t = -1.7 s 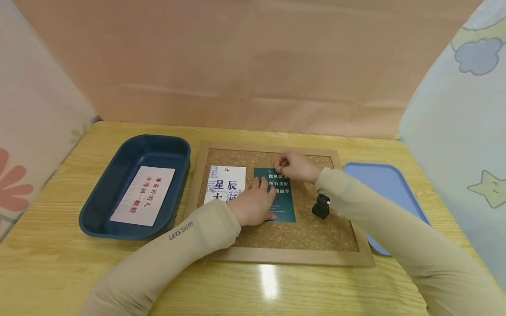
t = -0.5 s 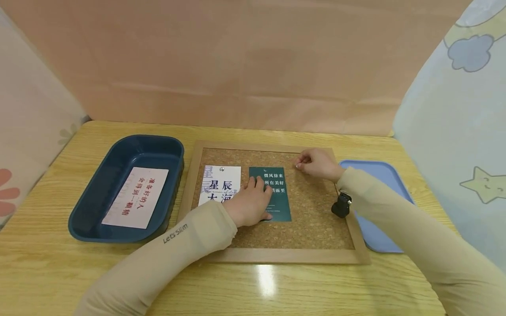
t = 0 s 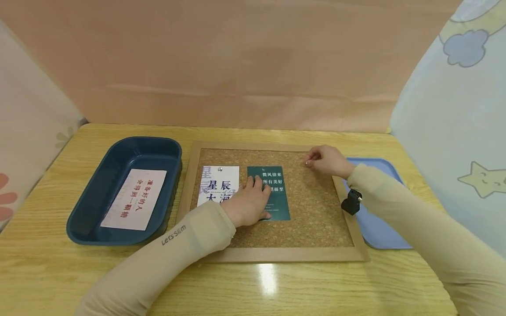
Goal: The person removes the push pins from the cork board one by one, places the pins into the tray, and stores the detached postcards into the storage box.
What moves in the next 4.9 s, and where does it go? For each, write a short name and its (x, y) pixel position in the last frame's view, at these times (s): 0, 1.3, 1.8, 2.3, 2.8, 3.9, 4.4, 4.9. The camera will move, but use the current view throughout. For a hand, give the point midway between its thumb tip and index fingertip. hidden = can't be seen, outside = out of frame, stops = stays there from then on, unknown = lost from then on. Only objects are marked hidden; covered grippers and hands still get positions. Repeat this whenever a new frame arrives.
small metal push pin: (306, 164) (341, 166) (343, 170) (343, 171) (346, 171) hidden hidden hidden
right hand: (311, 163) (347, 166) (350, 171) (349, 171) (347, 164) (313, 161) (298, 166) (286, 168)

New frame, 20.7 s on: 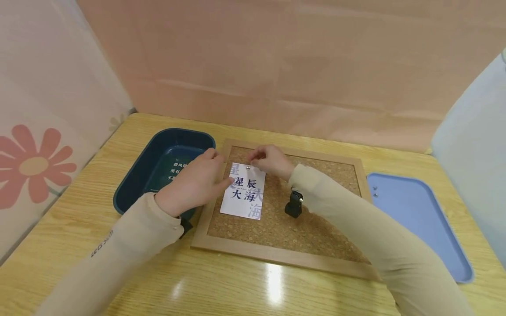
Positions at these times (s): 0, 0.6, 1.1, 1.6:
left hand: (231, 171) (251, 194) (253, 200) unknown

